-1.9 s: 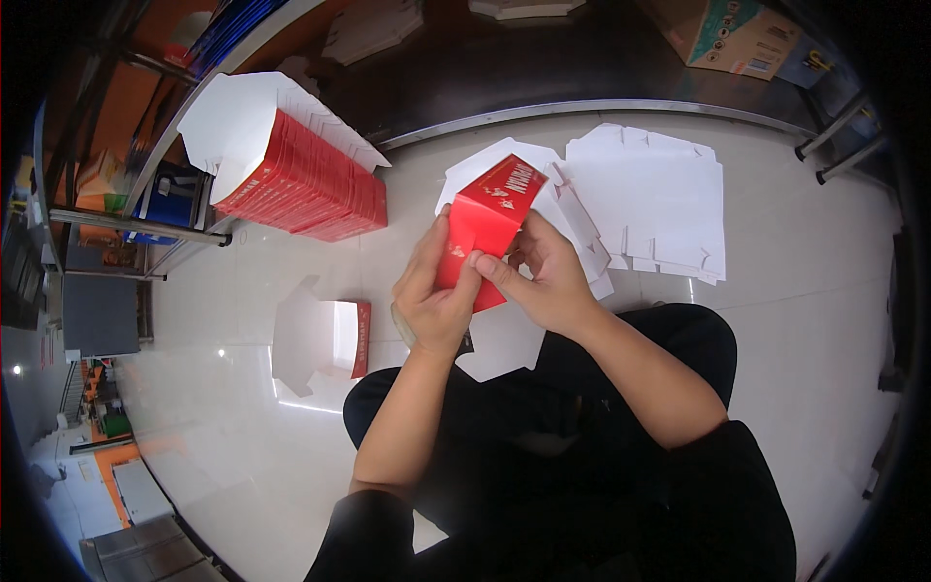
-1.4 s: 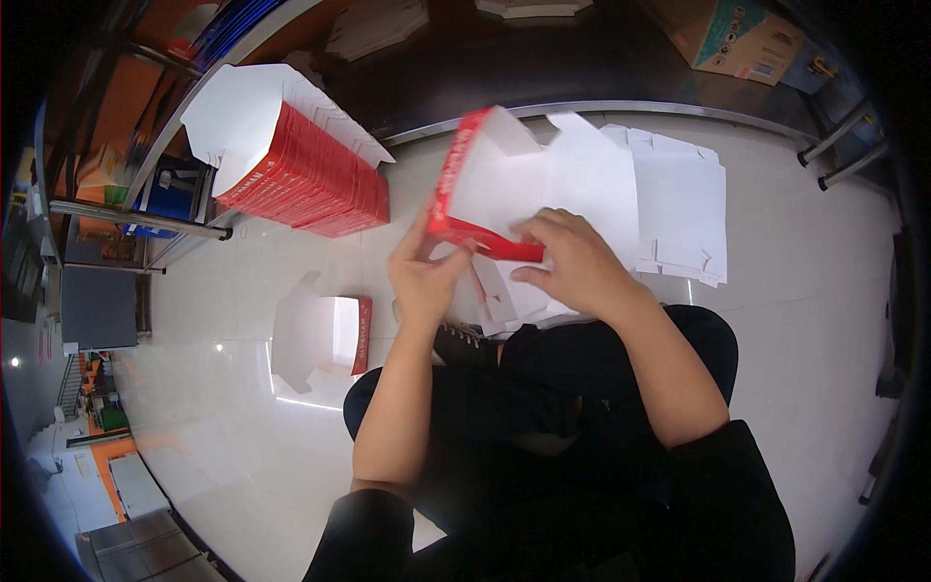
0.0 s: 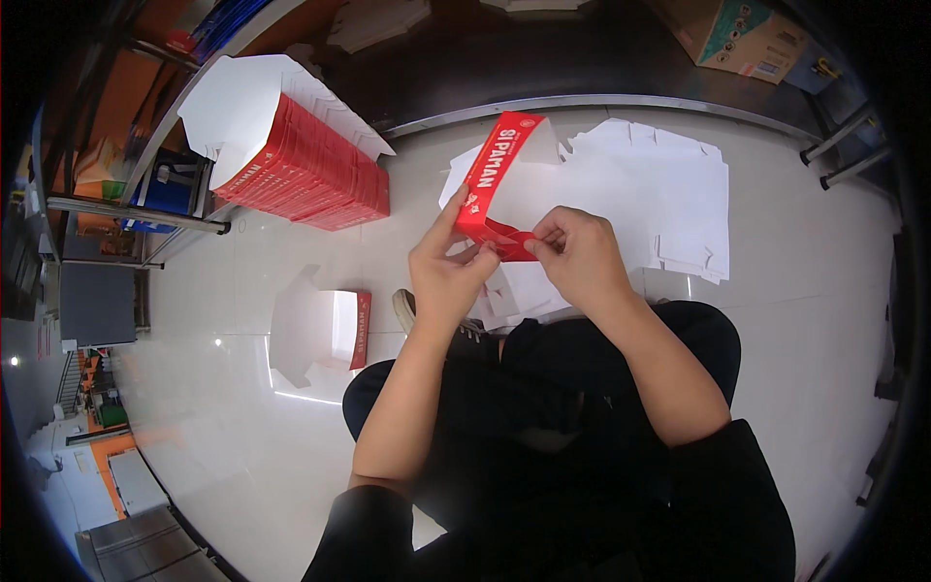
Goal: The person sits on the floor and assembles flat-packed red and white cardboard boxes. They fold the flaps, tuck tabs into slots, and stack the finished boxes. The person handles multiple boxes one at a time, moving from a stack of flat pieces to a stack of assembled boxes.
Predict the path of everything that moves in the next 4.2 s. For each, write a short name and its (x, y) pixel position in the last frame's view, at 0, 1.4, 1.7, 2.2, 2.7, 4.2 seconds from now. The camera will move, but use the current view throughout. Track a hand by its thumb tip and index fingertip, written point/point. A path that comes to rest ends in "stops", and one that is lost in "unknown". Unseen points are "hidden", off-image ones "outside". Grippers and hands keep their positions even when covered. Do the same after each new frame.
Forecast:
red and white cardboard box: (535, 196) (404, 272) (342, 318) (311, 324) (275, 360) (275, 360)
red and white cardboard box: (527, 288) (527, 288) (527, 288) (527, 288) (527, 224) (517, 218)
left hand: (489, 244)/(461, 183) (397, 237)/(404, 236) (303, 304)/(301, 303) (314, 349)/(319, 354) (316, 294)/(319, 288) (510, 221)/(500, 210)
right hand: (532, 240)/(543, 235) (525, 274)/(492, 208) (505, 285)/(511, 176) (524, 266)/(526, 206) (518, 277)/(508, 269) (528, 230)/(539, 225)

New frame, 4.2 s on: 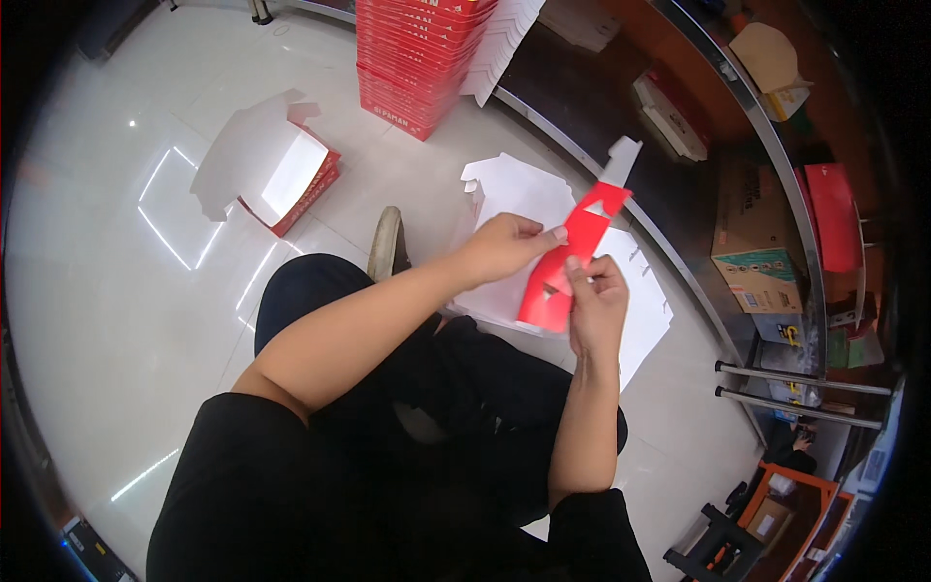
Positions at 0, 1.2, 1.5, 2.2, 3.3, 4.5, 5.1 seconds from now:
red and white cardboard box: (575, 247) (581, 231) (583, 249) (555, 162) (572, 228) (568, 265) (557, 253)
left hand: (554, 242)/(540, 225) (549, 257)/(551, 211) (555, 264)/(553, 208) (516, 189)/(486, 147) (556, 280)/(553, 176) (547, 273)/(572, 229) (546, 258)/(558, 212)
right hand: (568, 260)/(576, 264) (573, 259)/(595, 245) (565, 260)/(564, 256) (545, 287)/(558, 272) (571, 265)/(606, 245) (631, 262)/(621, 254) (579, 255)/(600, 247)

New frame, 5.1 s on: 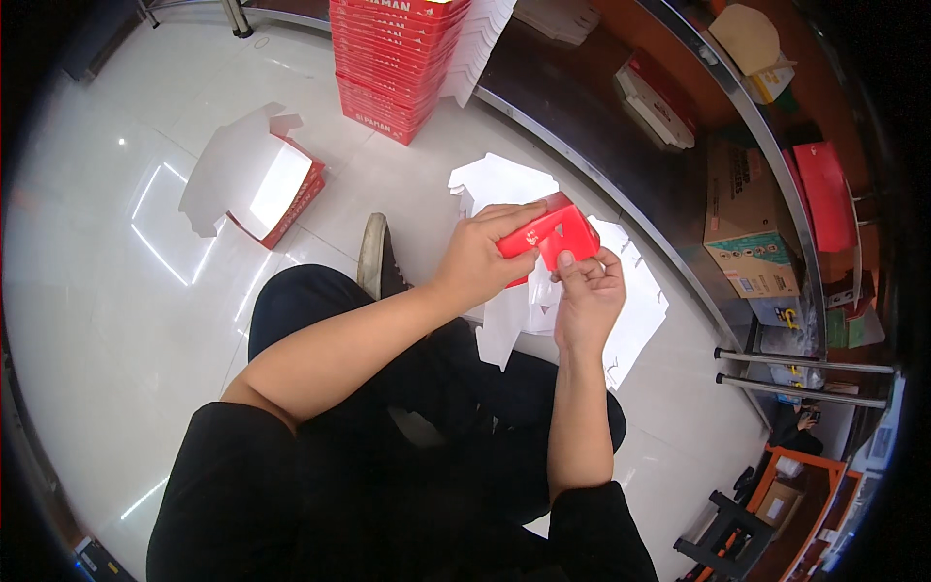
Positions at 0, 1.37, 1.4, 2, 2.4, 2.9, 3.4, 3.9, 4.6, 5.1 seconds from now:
red and white cardboard box: (541, 250) (550, 228) (551, 229) (566, 230) (536, 195) (413, 156) (248, 178) stops
red and white cardboard box: (502, 192) (502, 192) (502, 192) (502, 192) (502, 192) (502, 192) (502, 192) (516, 257) (593, 198) (596, 190)
left hand: (532, 255)/(541, 209) (503, 206)/(484, 165) (505, 210)/(489, 165) (535, 269)/(557, 211) (469, 136)/(441, 129) (309, 170)/(308, 126) (248, 223)/(221, 211) (263, 181)/(254, 154) (536, 250)/(538, 214) (525, 258)/(534, 201)
right hand: (565, 251)/(587, 242) (530, 283)/(536, 277) (533, 280)/(539, 274) (540, 271)/(559, 249) (535, 280)/(524, 271) (552, 262)/(568, 230) (492, 272)/(511, 234) (500, 271)/(494, 247) (571, 256)/(569, 221) (569, 254)/(574, 255)

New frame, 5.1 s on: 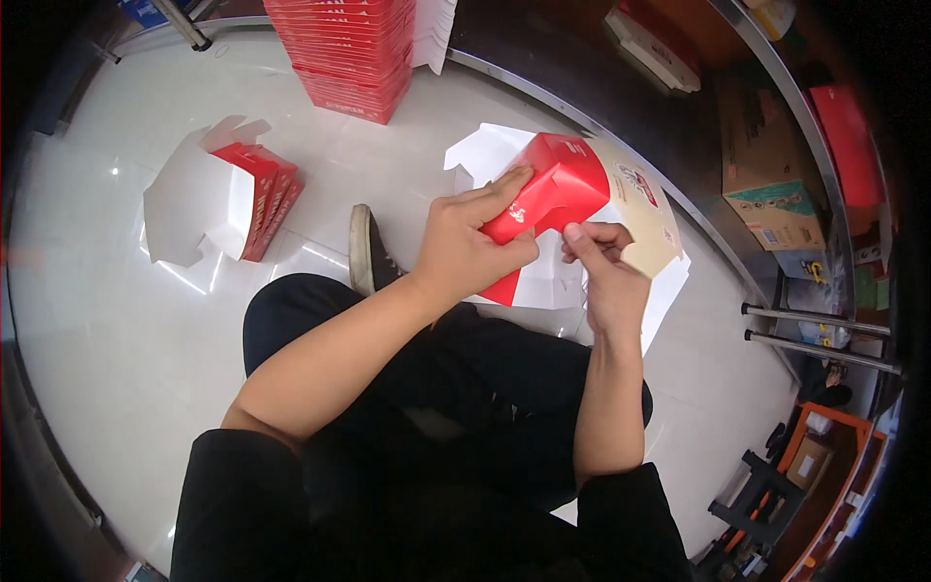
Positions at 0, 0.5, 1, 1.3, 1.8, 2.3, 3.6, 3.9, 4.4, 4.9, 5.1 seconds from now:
red and white cardboard box: (567, 196) (546, 217) (526, 139) (538, 163) (553, 177) (548, 200) (545, 206) (537, 221) (546, 232) (563, 204) (550, 181)
left hand: (523, 239)/(525, 172) (530, 229)/(530, 149) (487, 166)/(463, 130) (508, 191)/(478, 142) (530, 229)/(518, 150) (540, 248)/(508, 131) (524, 225)/(534, 168) (528, 229)/(531, 168) (529, 244)/(549, 162) (499, 177)/(461, 122) (487, 165)/(449, 128)
right hand: (575, 228)/(580, 227) (558, 234)/(566, 218) (529, 266)/(549, 233) (559, 231)/(569, 220) (547, 233)/(559, 228) (567, 232)/(591, 203) (582, 227)/(589, 226) (557, 226)/(564, 221) (556, 231)/(564, 240) (537, 247)/(549, 215) (521, 262)/(524, 247)

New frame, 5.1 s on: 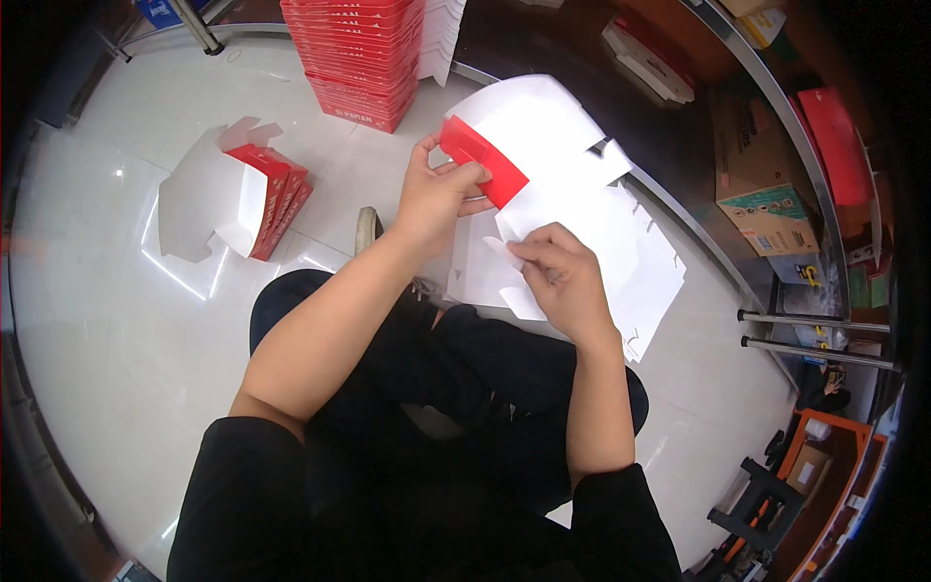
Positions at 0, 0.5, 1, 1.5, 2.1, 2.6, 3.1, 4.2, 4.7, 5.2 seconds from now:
red and white cardboard box: (545, 182) (557, 197) (558, 202) (547, 202) (561, 240) (581, 248) (590, 257) (461, 371) (207, 207) (206, 200)
left hand: (488, 170)/(453, 136) (515, 219)/(511, 149) (534, 239)/(532, 171) (467, 176)/(468, 123) (457, 178)/(464, 125) (453, 178)/(458, 126) (458, 186)/(468, 130) (362, 243)/(379, 195) (209, 233)/(211, 229) (227, 237)/(226, 238)
right hand: (519, 261)/(522, 247) (533, 238)/(542, 244) (545, 236)/(558, 227) (625, 229)/(659, 197) (620, 249)/(634, 206) (604, 263)/(608, 228) (609, 258)/(617, 241) (600, 293)/(626, 219) (570, 264)/(592, 224) (560, 265)/(581, 230)

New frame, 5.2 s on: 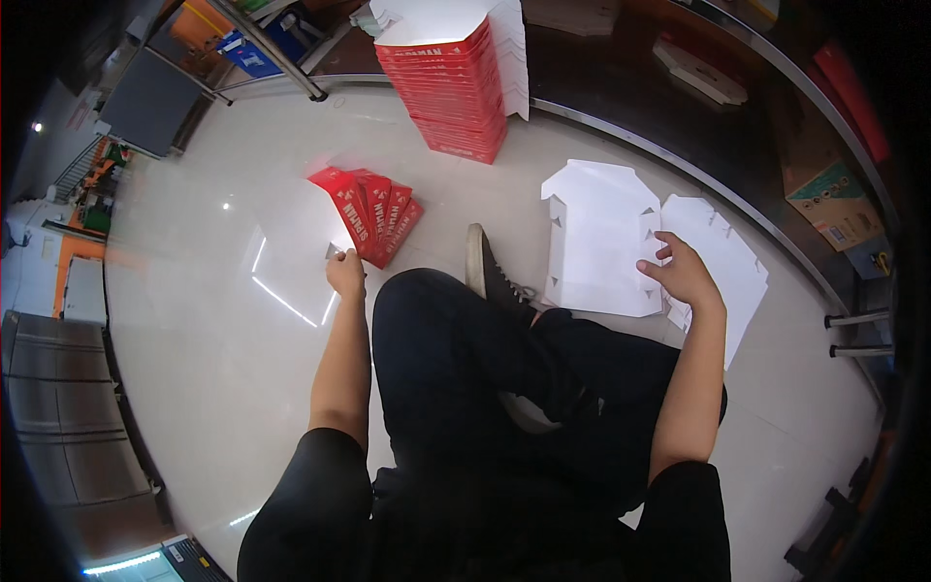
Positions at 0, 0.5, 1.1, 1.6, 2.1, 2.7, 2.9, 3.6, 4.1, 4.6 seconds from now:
red and white cardboard box: (601, 240) (609, 236) (610, 221) (620, 154) (608, 141) (619, 142) (623, 132) (614, 122) (614, 133) (627, 153)
left hand: (350, 251)/(348, 253) (344, 257)/(331, 261) (541, 222)/(531, 202) (602, 213)/(605, 224) (599, 233)/(600, 233) (611, 240)/(606, 216) (612, 275)/(611, 202) (621, 259)/(617, 209) (606, 244)/(605, 197) (602, 237)/(601, 197)
right hand: (641, 267)/(659, 236) (564, 267)/(590, 257) (606, 237)/(616, 253) (600, 250)/(603, 222) (662, 219)/(650, 217) (666, 228)/(662, 232) (673, 225)/(669, 228) (656, 227)/(660, 222) (633, 239)/(644, 229) (633, 237)/(634, 225)

